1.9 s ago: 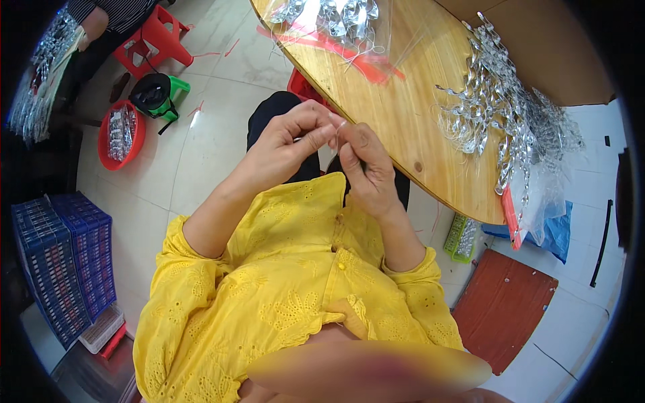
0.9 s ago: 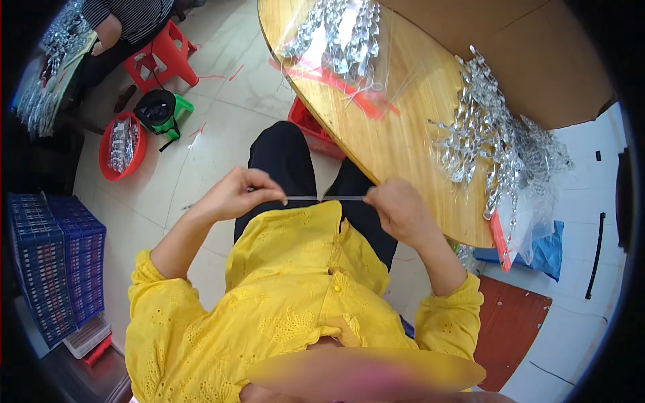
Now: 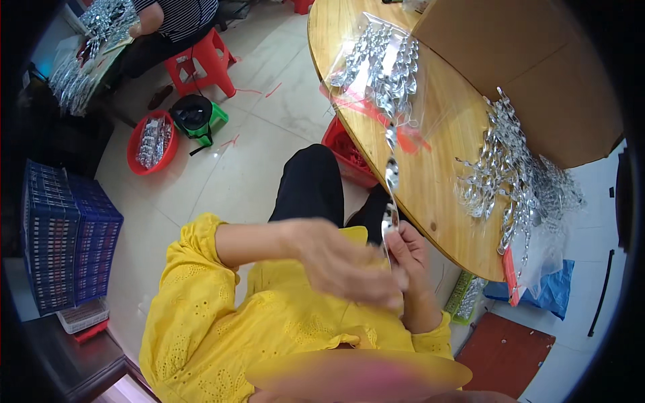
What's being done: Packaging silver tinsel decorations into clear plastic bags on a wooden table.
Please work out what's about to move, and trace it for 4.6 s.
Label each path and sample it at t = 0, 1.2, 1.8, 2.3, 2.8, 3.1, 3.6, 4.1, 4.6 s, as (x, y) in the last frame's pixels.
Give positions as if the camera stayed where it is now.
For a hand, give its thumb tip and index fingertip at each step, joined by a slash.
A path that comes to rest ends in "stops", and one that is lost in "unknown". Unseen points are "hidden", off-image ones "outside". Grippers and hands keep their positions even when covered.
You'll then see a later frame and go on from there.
clear plastic bag of silver spirals: (378, 76) (387, 68) (389, 71) (387, 63) (388, 64) (381, 69) (379, 75) stops
silver spiral decoration: (391, 181) (383, 100) (361, 85) (365, 72) (368, 62) hidden hidden hidden hidden
thin white string: hidden hidden hidden hidden hidden hidden (503, 227) (466, 229) (479, 248)
left hand: (369, 270)/(390, 280) (387, 79)/(393, 74) (374, 79)/(382, 74) (365, 73)/(373, 69) (359, 73)/(366, 69) (350, 82)/(358, 73) (397, 150)/(414, 143) (403, 189)/(419, 185) (408, 198)/(423, 193)
right hand: (394, 236)/(389, 246) (388, 115)/(391, 125) (348, 120)/(351, 110) (366, 90)/(364, 88) (352, 94)/(353, 90) (349, 118)/(352, 114) (500, 229)/(504, 226) (462, 238)/(468, 232) (518, 207)/(510, 206)

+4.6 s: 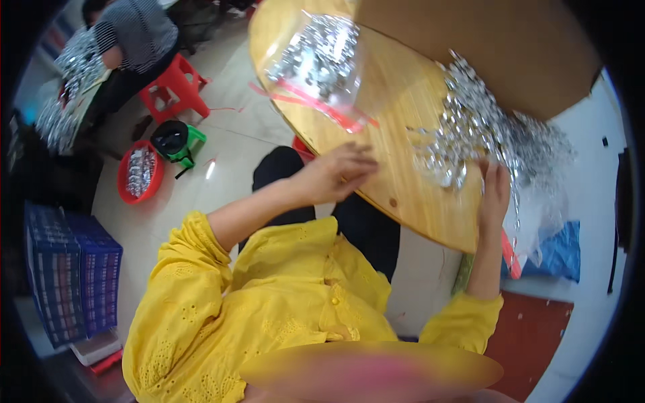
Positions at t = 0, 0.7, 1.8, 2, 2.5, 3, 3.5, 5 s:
silver spiral decoration: hidden hidden (495, 166) (484, 131) (315, 187) (303, 220) (303, 219) (320, 218)
thin white string: (461, 221) (486, 250) (462, 274) (463, 273) (422, 236) (355, 182) (352, 181) (337, 201)
left hand: (365, 180)/(380, 172) (449, 139)/(456, 125) (479, 186)/(494, 194) (492, 123)/(499, 119) (335, 144)/(346, 141) (338, 178)/(346, 178) (341, 183)/(348, 179) (338, 188)/(349, 192)
right hand: (495, 168)/(486, 170) (518, 232)/(514, 228) (484, 284)/(481, 281) (480, 275)/(477, 272) (459, 240)/(456, 234) (358, 191)/(356, 189) (356, 187)/(355, 187) (343, 204)/(361, 177)

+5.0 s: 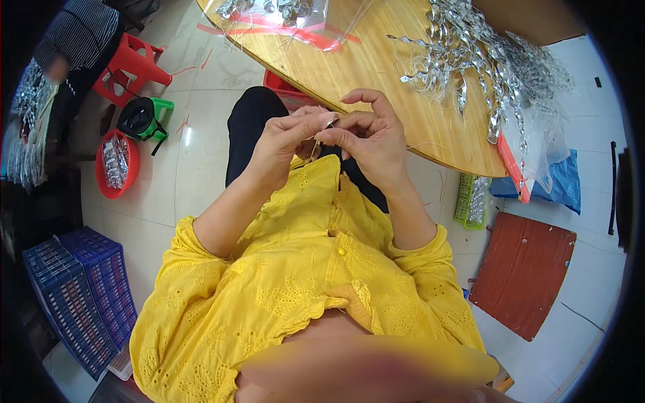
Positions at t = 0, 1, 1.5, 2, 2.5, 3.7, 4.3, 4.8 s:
silver spiral decoration: (307, 156) (275, 157) (293, 156) (281, 156) (299, 89) (298, 151) hidden hidden
thin white string: (322, 133) (343, 67) (358, 58) (369, 52) (336, 60) (320, 119) (338, 105) (314, 148)
left hand: (322, 118)/(336, 120) (319, 56)/(320, 63) (358, 60)/(362, 65) (345, 70)/(353, 72) (328, 81)/(336, 58) (329, 117)/(325, 136) (299, 111)/(305, 122) (223, 161)/(228, 168)
right hand: (331, 134)/(346, 101) (402, 62)/(403, 58) (374, 61)/(375, 56) (393, 41)/(411, 20) (358, 92)/(391, 71) (334, 122)/(324, 112) (389, 95)/(388, 87) (424, 150)/(421, 146)

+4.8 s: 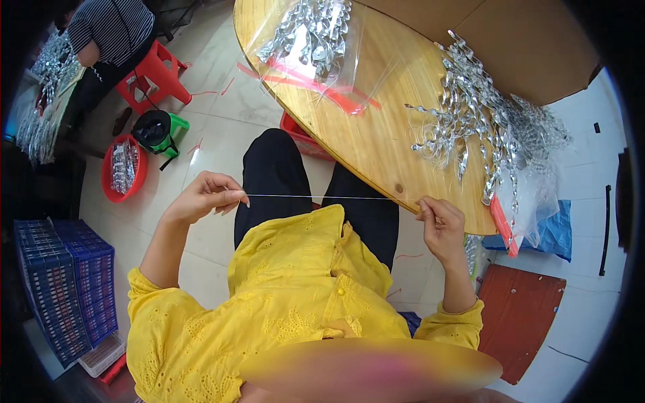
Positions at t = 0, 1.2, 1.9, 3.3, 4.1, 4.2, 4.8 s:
silver spiral decoration: hidden (367, 125) (305, 118) (315, 115) (312, 139) (325, 141) (324, 145)
thin white string: (328, 197) (357, 203) hidden hidden hidden hidden hidden
left hand: (245, 196)/(248, 203) (314, 153)/(331, 128) (251, 62)/(259, 49) (267, 67)/(269, 57) stops
right hand: (423, 208)/(421, 204) (369, 196)/(361, 189) (317, 149)/(318, 160) (323, 149)/(321, 160) (323, 174)/(326, 184) (329, 183)/(333, 191) (336, 197)/(338, 202)

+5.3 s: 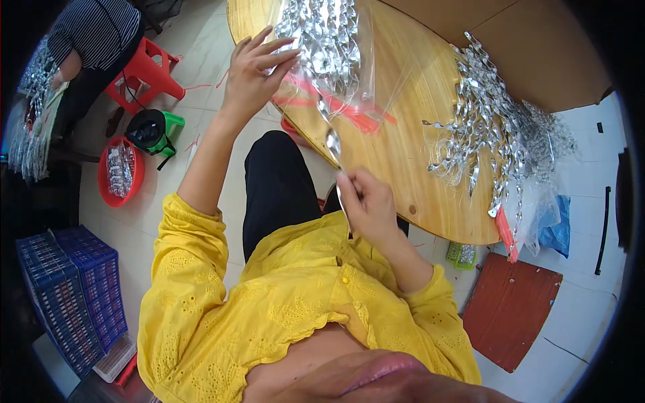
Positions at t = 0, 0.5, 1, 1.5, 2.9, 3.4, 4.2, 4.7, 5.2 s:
clear plastic bag of silver spirals: (322, 50) (317, 39) (318, 35) (316, 35) (332, 44) stops
silver spiral decoration: (334, 146) (316, 91) (301, 71) (288, 36) hidden hidden hidden hidden hidden
silver spiral decoration: hidden hidden hidden hidden (477, 151) (477, 151) (477, 151) (475, 150) (499, 132)
thin white string: hidden hidden hidden hidden (473, 189) (447, 197) (535, 187) hidden hidden
left hand: (291, 62)/(297, 52) (285, 54)/(288, 44) (281, 46)/(284, 37) (279, 47)/(285, 38) (374, 133)/(394, 111) (414, 150)/(432, 130) (430, 144)/(441, 123) (455, 178)/(472, 176) (504, 153)/(508, 149)
right hand: (346, 179)/(349, 187) (318, 103)/(323, 99) (291, 86)/(299, 69) (341, 135)/(322, 123) (477, 195)/(481, 188) (453, 204)/(459, 200) (571, 183)/(562, 181) (573, 244)/(576, 225) (511, 266)/(510, 260)

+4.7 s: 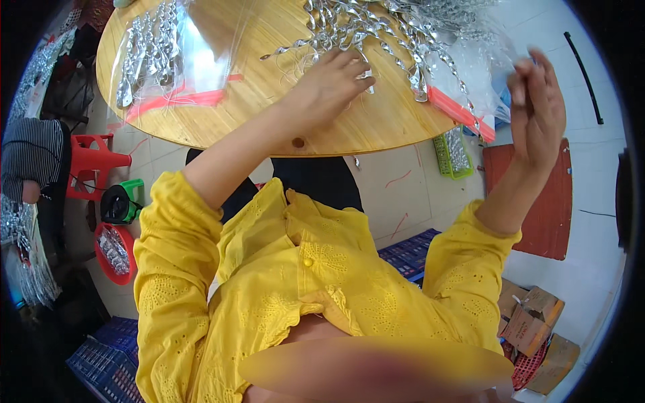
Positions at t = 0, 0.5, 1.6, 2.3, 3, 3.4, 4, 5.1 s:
silver spiral decoration: (360, 50) (374, 17) outside (316, 7) (311, 3) (219, 29) (235, 214) (230, 218)
silver spiral decoration: hidden hidden hidden outside (335, 52) (385, 34) hidden hidden
thin white string: hidden hidden hidden hidden hidden hidden (298, 117) (237, 153)
left hand: (353, 90)/(369, 78) (387, 32)/(390, 26) outside (312, 13)/(320, 7) outside unknown
right hand: (538, 77)/(525, 51) (483, 150)/(478, 144) (401, 154)/(398, 151) (412, 24)/(407, 23) (343, 66)/(337, 66) (405, 49)/(404, 45) (312, 99)/(309, 98) (245, 153)/(249, 156)

